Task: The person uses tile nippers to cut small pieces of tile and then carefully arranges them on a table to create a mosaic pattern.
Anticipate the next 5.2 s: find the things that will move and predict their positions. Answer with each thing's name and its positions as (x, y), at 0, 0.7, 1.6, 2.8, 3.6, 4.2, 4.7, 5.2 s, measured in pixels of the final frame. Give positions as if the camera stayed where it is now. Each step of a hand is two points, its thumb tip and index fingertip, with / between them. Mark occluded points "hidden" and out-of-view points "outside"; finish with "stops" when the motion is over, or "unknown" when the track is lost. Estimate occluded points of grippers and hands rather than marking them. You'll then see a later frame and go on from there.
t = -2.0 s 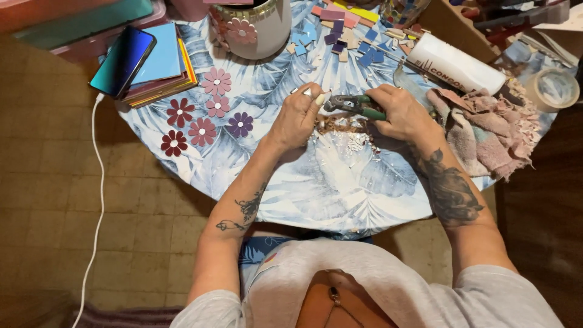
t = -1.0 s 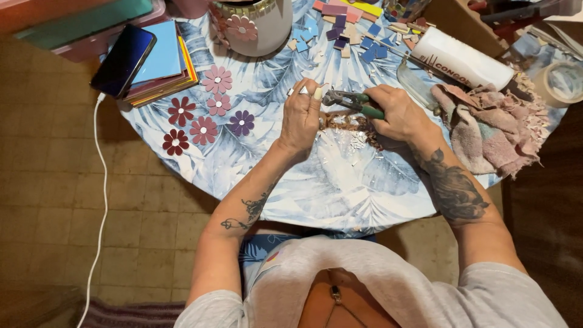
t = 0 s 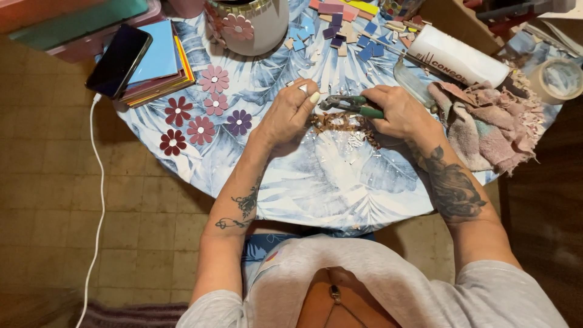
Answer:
left hand: (316, 94)/(313, 106) (317, 92)/(319, 102) (318, 90)/(320, 105) (312, 88)/(316, 101) (316, 93)/(314, 103) (317, 98)/(310, 108) (318, 93)/(320, 102) (321, 91)/(327, 99)
right hand: (368, 114)/(360, 100) (371, 115)/(363, 97) (369, 115)/(363, 103) (369, 115)/(359, 94) (372, 115)/(362, 93) (367, 118)/(360, 101) (373, 116)/(364, 102) (373, 116)/(371, 107)

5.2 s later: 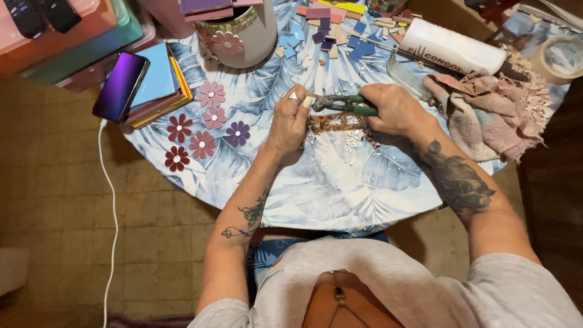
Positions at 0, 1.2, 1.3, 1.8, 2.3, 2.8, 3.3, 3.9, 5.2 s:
left hand: (309, 97)/(316, 104) (310, 97)/(313, 107) (309, 98)/(313, 107) (309, 99)/(310, 110) (309, 99)/(308, 110) (309, 98)/(310, 110) (308, 104)/(308, 113) (309, 113)/(309, 118) (310, 105)/(310, 113)
right hand: (368, 116)/(365, 106) (365, 114)/(362, 101) (365, 114)/(362, 102) (364, 115)/(360, 100) (366, 118)/(355, 96) (363, 116)/(358, 103) (369, 119)/(356, 97) (368, 122)/(362, 107) (365, 115)/(358, 100)

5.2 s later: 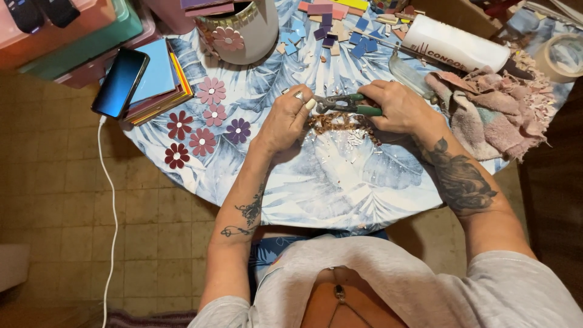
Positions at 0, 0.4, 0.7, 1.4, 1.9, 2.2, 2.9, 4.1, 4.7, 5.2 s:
green-handled tile nippers: (349, 104) (349, 102) (350, 105) (349, 114) (357, 88) (354, 87) (353, 87) (359, 86) (351, 92) (348, 95)
small round white tile piece: (315, 100) (314, 97) (314, 102) (312, 95) (311, 90) (304, 86) (300, 80) (336, 93) hidden hidden
left hand: (312, 101)/(312, 109) (310, 98)/(311, 108) (310, 103)/(310, 111) (312, 116)/(313, 123) (307, 89)/(312, 100) (299, 84)/(292, 86) (294, 87)/(300, 70) (332, 113)/(336, 84) (333, 125)/(341, 91) (332, 120)/(344, 89)
right hand: (367, 112)/(360, 96) (365, 110)/(362, 100) (368, 115)/(360, 99) (370, 121)/(361, 109) (374, 101)/(363, 88) (369, 103)/(360, 84) (374, 101)/(362, 80) (340, 100)/(351, 76) (345, 98)/(354, 81) (344, 101)/(352, 83)

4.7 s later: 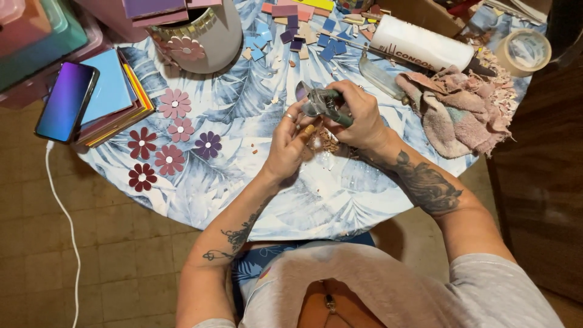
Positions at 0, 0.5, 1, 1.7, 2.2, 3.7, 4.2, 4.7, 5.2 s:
green-handled tile nippers: (324, 104) (322, 107) (318, 115) (317, 106) (318, 108) (321, 108) (322, 108) (323, 111) (326, 113)
left hand: (309, 136)/(314, 102) (308, 133)/(317, 101) (306, 121)/(311, 135) (271, 101)/(274, 119) (272, 106)/(276, 126) (277, 107)/(282, 121) (276, 107)/(283, 122) (281, 111)/(283, 121) (284, 115)/(284, 124)
right hand: (319, 110)/(327, 92) (318, 113)/(325, 94) (313, 123)/(318, 101) (337, 120)/(323, 101) (338, 120)/(324, 102) (337, 119)/(330, 102) (337, 119)/(332, 105) (341, 121)/(330, 104) (345, 121)/(336, 108)

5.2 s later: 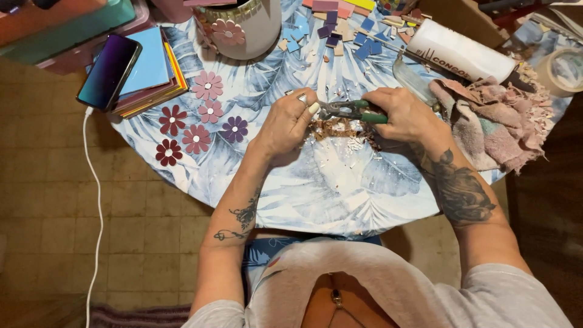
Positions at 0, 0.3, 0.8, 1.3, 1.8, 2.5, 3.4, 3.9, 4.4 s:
green-handled tile nippers: (353, 110) (354, 111) (353, 111) (354, 112) (354, 116) (350, 109) (356, 93) (359, 85) (358, 84)
left hand: (315, 105)/(313, 115) (316, 106)/(314, 116) (316, 106)/(313, 116) (316, 108)/(315, 117) (316, 114)/(318, 119) (311, 102)/(310, 112) (308, 93)/(311, 105) (301, 86)/(311, 79) (308, 96)/(315, 78)
right hand: (372, 120)/(364, 106) (369, 118)/(366, 107) (372, 120)/(362, 103) (371, 123)/(365, 109) (373, 124)/(364, 109) (365, 122)/(356, 101) (369, 109)/(362, 94) (376, 103)/(366, 85) (369, 99)/(363, 82)

